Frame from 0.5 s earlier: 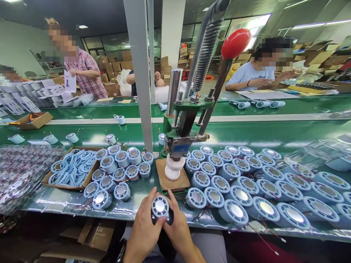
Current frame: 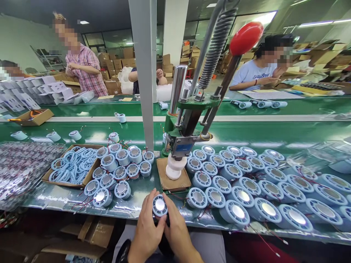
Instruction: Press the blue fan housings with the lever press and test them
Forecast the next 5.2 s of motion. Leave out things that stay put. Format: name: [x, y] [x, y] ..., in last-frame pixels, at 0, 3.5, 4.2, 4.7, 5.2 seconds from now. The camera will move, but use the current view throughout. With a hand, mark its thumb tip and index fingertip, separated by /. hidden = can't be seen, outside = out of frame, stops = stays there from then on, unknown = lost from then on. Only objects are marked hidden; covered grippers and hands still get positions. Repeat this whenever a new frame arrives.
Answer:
blue fan housing: [160, 207] outside hidden hidden hidden
blue fan housing: [165, 137] hidden hidden [215, 191] [160, 206]
blue slotted ring cover: hidden [148, 204] [153, 200] [153, 198] [142, 204]
left hand: [159, 214]/[156, 192] [143, 207]/[149, 204] [152, 205]/[154, 189] [151, 205]/[154, 187] [143, 206]/[134, 186]
right hand: [166, 216]/[160, 196] outside unknown

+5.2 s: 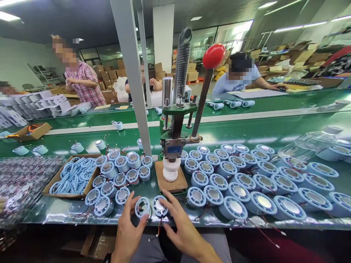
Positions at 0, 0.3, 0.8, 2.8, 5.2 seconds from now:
press lever with red knob: [214, 56] [214, 56] [214, 56] [232, 61] [212, 57]
blue fan housing: [160, 207] [160, 208] [159, 207] [168, 175] hidden
blue slotted ring cover: [143, 207] [160, 205] [159, 205] [168, 171] hidden
left hand: [144, 210]/[134, 191] [157, 213]/[157, 191] [157, 214]/[155, 190] [149, 192]/[147, 174] [144, 201]/[146, 190]
right hand: [168, 221]/[155, 199] [164, 216]/[158, 195] [164, 214]/[164, 190] [218, 77]/[220, 42] unknown

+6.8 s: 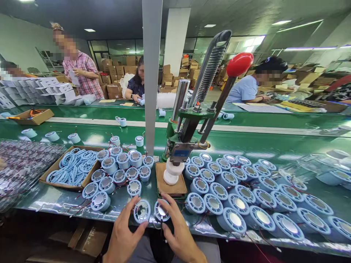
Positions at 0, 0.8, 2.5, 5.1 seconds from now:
press lever with red knob: [240, 64] [240, 64] [328, 170] [239, 64]
blue fan housing: [161, 211] [161, 211] [171, 177] hidden
blue slotted ring cover: [141, 211] [161, 208] hidden hidden
left hand: [142, 217]/[138, 197] [156, 217]/[160, 192] [176, 182]/[171, 161] [153, 217]/[158, 197]
right hand: [167, 223]/[156, 200] [164, 218]/[167, 193] [316, 126]/[284, 118] [191, 131]/[193, 128]

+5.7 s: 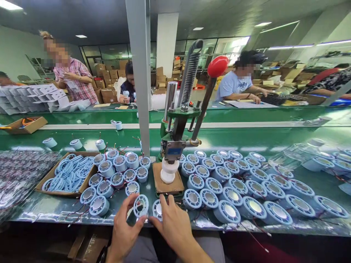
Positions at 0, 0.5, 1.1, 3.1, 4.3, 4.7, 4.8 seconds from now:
blue fan housing: [158, 210] [154, 214] [157, 213] [167, 178] [336, 208] hidden hidden
blue slotted ring cover: [141, 206] [154, 212] [157, 211] [168, 174] hidden hidden hidden
left hand: [141, 212]/[135, 195] [152, 219]/[151, 197] [155, 221]/[159, 196] [143, 213]/[146, 191] unknown
right hand: [155, 220]/[158, 198] [162, 220]/[153, 200] [162, 218]/[162, 197] [181, 167]/[195, 147] [332, 183]/[338, 185] [200, 144]/[200, 138] [200, 144]/[200, 138]

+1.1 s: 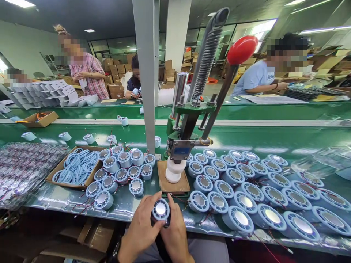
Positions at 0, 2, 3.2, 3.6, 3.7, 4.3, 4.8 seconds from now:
blue fan housing: [161, 211] [171, 179] outside hidden hidden hidden hidden
blue fan housing: [157, 141] [157, 141] hidden hidden hidden [222, 154] [161, 209]
blue slotted ring cover: [161, 209] [172, 174] hidden hidden hidden hidden hidden
blue slotted ring cover: hidden hidden hidden [153, 197] [153, 197] [154, 201] [144, 203]
left hand: [158, 220]/[162, 195] [146, 210]/[150, 188] unknown
right hand: [165, 216]/[166, 196] [187, 167]/[204, 147] outside [210, 142]/[210, 136] [210, 142]/[210, 136] [220, 160]/[214, 152] [172, 223]/[156, 203]

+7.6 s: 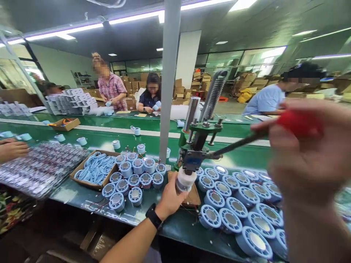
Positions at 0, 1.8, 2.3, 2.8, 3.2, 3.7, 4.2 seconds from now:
press lever with red knob: [299, 126] [246, 86] stops
blue fan housing: [168, 153] [168, 153] [168, 153] [212, 150] [176, 220] [177, 217] [175, 216]
blue slotted ring cover: hidden [161, 207] [162, 205] [162, 209] [159, 206] [176, 217] [174, 215]
left hand: [187, 195]/[182, 173] [159, 207]/[163, 197] [161, 210]/[162, 197] [161, 216]/[163, 197] [161, 211]/[158, 193] [172, 226]/[178, 199] [170, 226]/[172, 201]

